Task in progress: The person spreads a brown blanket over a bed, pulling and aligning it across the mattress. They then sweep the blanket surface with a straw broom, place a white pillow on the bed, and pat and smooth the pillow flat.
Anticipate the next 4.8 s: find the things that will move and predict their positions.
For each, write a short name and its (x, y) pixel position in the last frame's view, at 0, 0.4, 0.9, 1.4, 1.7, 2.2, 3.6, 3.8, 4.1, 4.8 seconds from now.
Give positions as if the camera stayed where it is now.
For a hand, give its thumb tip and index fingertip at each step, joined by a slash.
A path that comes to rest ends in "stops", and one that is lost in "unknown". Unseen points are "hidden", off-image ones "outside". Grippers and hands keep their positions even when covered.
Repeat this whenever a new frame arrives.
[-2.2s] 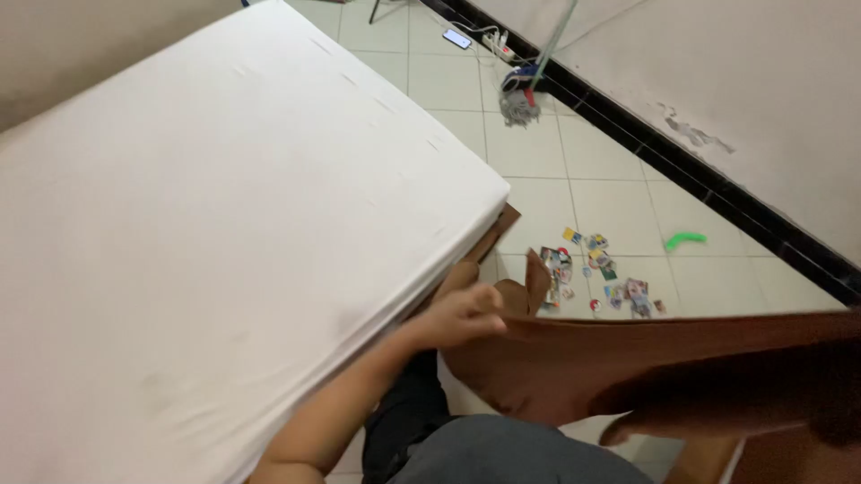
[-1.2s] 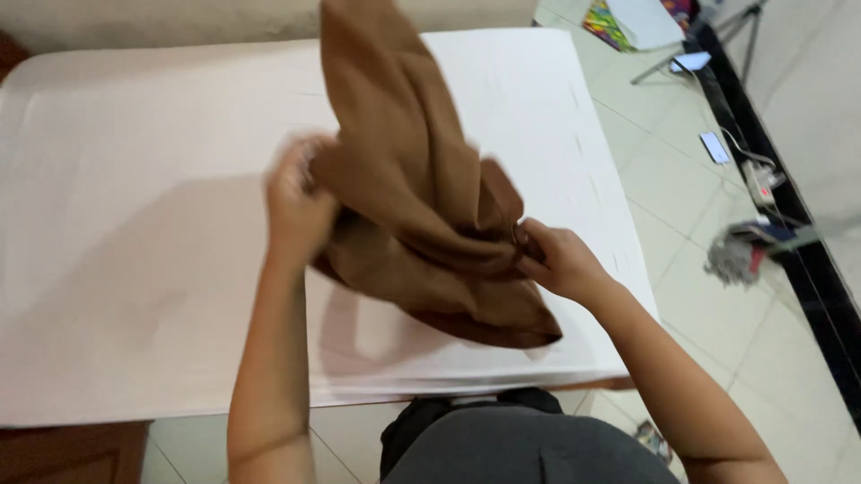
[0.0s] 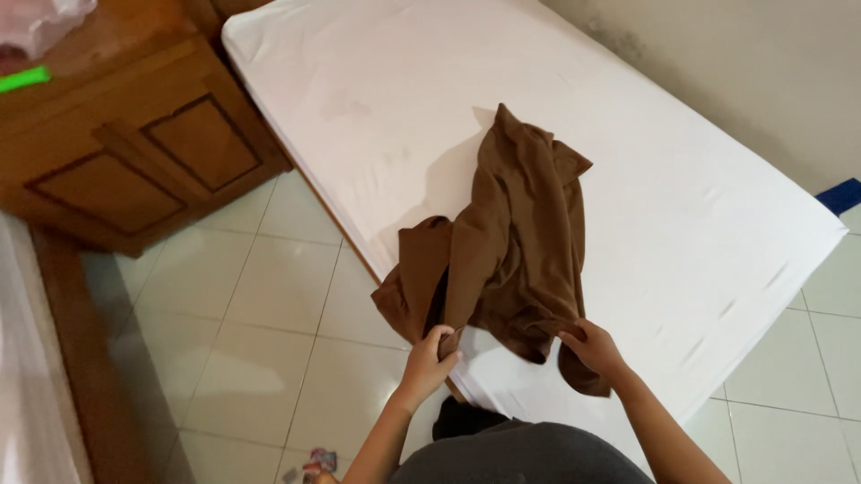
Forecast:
brown blanket: (504, 255) (512, 269) (513, 305) (495, 292) (507, 307) (550, 303) (561, 206) (545, 236) (524, 247) (508, 247)
left hand: (461, 356)/(453, 337) (487, 409)/(477, 388) (484, 440)/(469, 415) (477, 429)/(462, 416) (497, 422)/(486, 412) (578, 378)/(571, 374) (338, 300)/(326, 303) (286, 418)/(272, 398) (468, 395)/(447, 423) (506, 311)/(504, 305)
right hand: (563, 334)/(572, 333) (594, 406)/(605, 401) (610, 461)/(622, 457) (614, 429)/(617, 428) (684, 386)/(677, 381) (720, 386)/(714, 377) (800, 182)/(797, 177) (749, 188)/(747, 183) (741, 149)/(741, 148) (766, 97)/(760, 99)

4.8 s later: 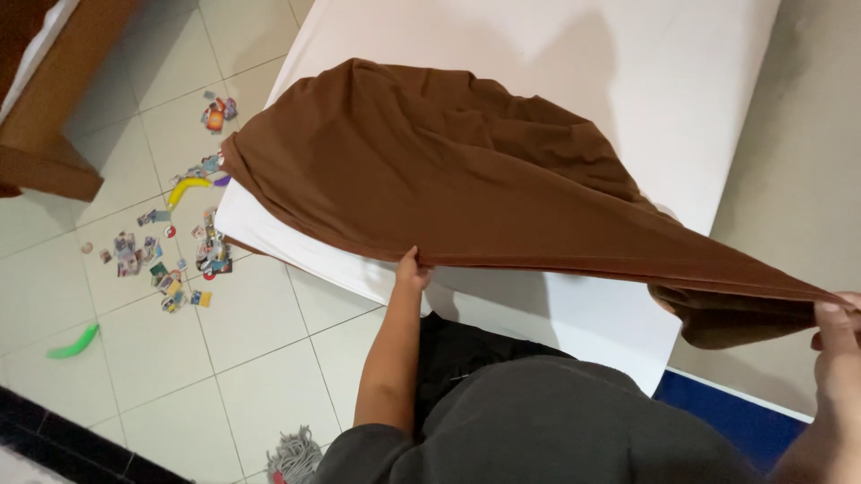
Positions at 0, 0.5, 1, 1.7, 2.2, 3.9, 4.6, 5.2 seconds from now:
brown blanket: (444, 181) (486, 197) (604, 190) (483, 232) (658, 72) (637, 114) (477, 205) (483, 233)
left hand: (414, 242)/(422, 240) (319, 142)/(330, 143) (200, 59)/(234, 72) (344, 175)/(349, 177) outside (224, 7)/outside (309, 247)/(307, 243) (247, 290)/(264, 276)
right hand: (828, 316)/(821, 313) (776, 309)/(782, 313) outside (642, 360)/(655, 355) outside outside (600, 352)/(601, 341) (631, 443)/(637, 435)

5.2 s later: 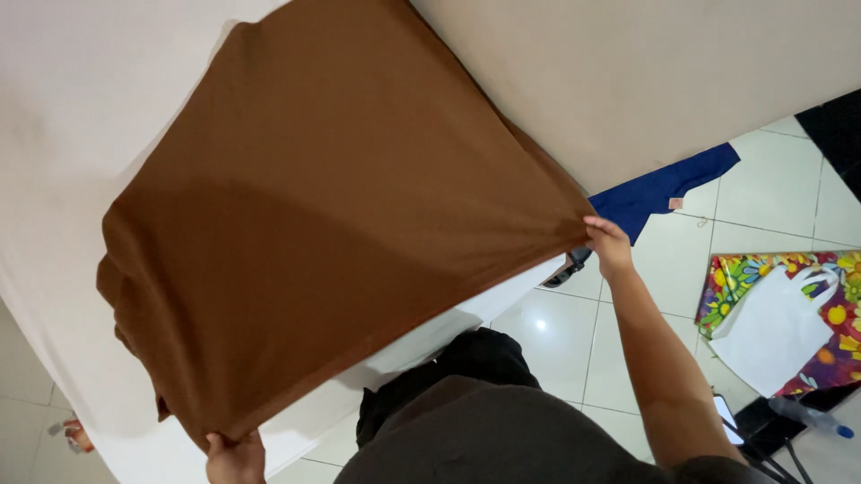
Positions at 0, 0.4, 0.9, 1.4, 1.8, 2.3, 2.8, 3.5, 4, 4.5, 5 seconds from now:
brown blanket: (330, 202) (347, 210) (376, 192) (372, 195) (420, 182) (412, 208) (372, 228) (267, 268) (383, 232) (394, 231) (394, 214)
left hand: (203, 436)/(209, 411) (276, 423)/(274, 408) (293, 394)/(296, 371) (331, 404)/(331, 391) (392, 353)/(376, 341) (391, 303)/(375, 288) (195, 312)/(212, 275) (7, 409)/(3, 398) (235, 456)/(241, 434) (184, 443)/(189, 422) (231, 468)/(236, 448)
right hand: (587, 228)/(585, 219) (576, 266)/(592, 266) (526, 256)/(550, 271) (537, 242)/(558, 243) (465, 292)/(461, 263) (436, 328)/(430, 316) (424, 337)/(420, 325) (421, 302)/(417, 296) (435, 368)/(428, 359) (428, 354)/(426, 347) (464, 290)/(459, 296)

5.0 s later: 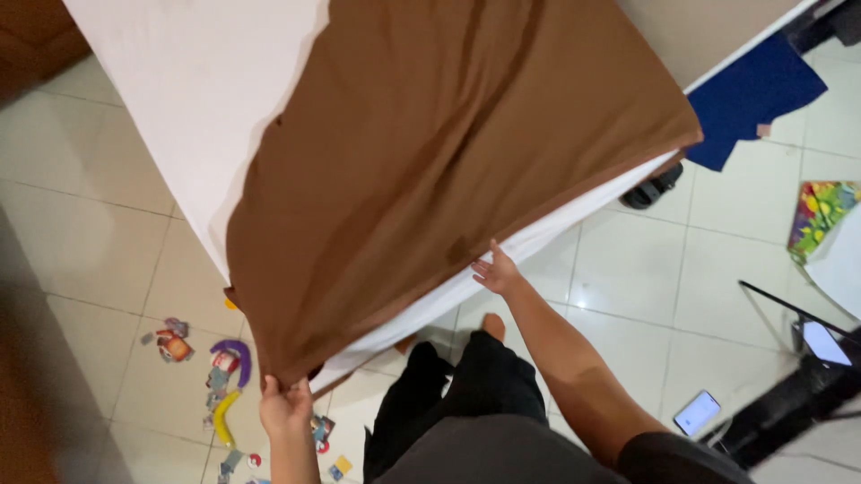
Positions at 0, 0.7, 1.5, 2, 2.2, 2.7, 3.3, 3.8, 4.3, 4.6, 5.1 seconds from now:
brown blanket: (437, 155) (464, 156) (479, 145) (450, 161) (448, 155) (408, 165) (312, 300) (373, 260) (390, 209) (391, 183) (354, 166)
left hand: (261, 377)/(266, 360) (311, 375)/(307, 360) (348, 357)/(339, 348) (335, 308)/(339, 315) (264, 272)/(273, 261) (190, 312)/(203, 296) (160, 404)/(217, 397) (247, 339)/(286, 329) (288, 284)/(311, 288) (325, 267)/(334, 265) (327, 254)/(330, 266)
right hand: (492, 243)/(485, 252) (586, 219)/(581, 217) (433, 295)/(430, 265) (353, 333)/(345, 319) (346, 321)/(344, 310) (339, 324)/(350, 306) (201, 450)/(194, 425) (242, 439)/(238, 439) (264, 428)/(263, 421) (285, 387)/(281, 379) (264, 415)/(258, 410)

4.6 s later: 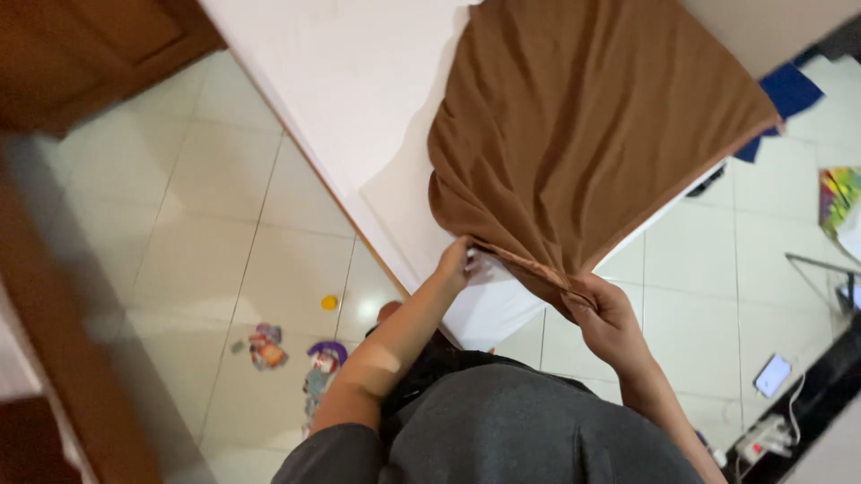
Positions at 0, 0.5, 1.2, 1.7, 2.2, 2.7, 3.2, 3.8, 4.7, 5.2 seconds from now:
brown blanket: (585, 134) (527, 133) (532, 133) (535, 118) (510, 178) (530, 169) (504, 172) (518, 134) (482, 99) (472, 96)
left hand: (472, 237)/(475, 236) (459, 230)/(465, 240) (451, 205)/(454, 221) (427, 138)/(427, 140) (363, 292)/(360, 297) (392, 239)/(399, 238) (415, 299)/(407, 300) (466, 254)/(459, 266) (443, 230)/(442, 247) (436, 226)/(438, 238)
right hand: (567, 293)/(555, 290) (559, 316)/(555, 312) (586, 334)/(578, 320) (607, 331)/(609, 324) (497, 406)/(496, 396) (561, 410)/(563, 403) (453, 368)/(474, 351) (438, 271)/(465, 250) (446, 237)/(463, 230) (457, 253)/(453, 247)

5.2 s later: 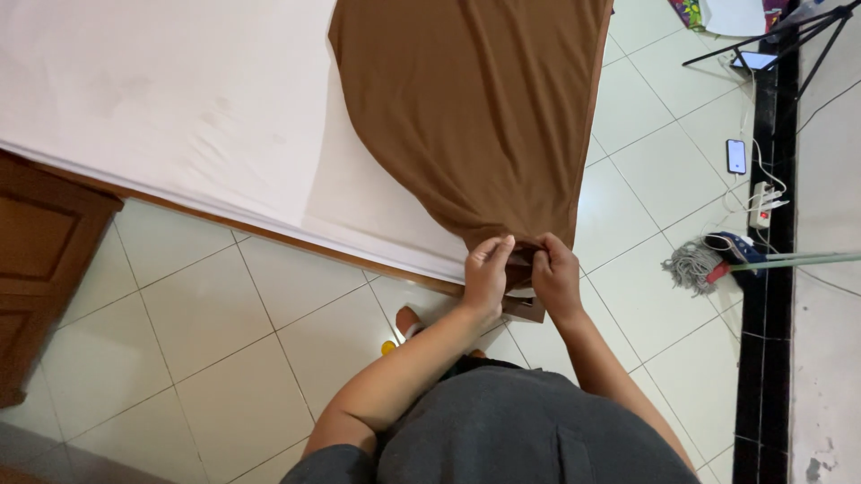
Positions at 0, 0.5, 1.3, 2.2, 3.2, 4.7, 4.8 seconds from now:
brown blanket: (471, 108) (470, 106) (480, 110) (487, 143) (425, 149) (467, 177) (467, 182)
left hand: (511, 239)/(517, 247) (476, 229)/(500, 228) (413, 204)/(424, 200) (382, 272)/(383, 266) (131, 199)/(157, 190) (253, 258)/(262, 255) (250, 258)/(257, 256)
right hand: (542, 249)/(534, 246) (541, 245)/(528, 246) (565, 255)/(550, 255) (545, 295)/(537, 277) (593, 344)/(600, 336) (579, 342)/(581, 338) (588, 343)/(589, 340)

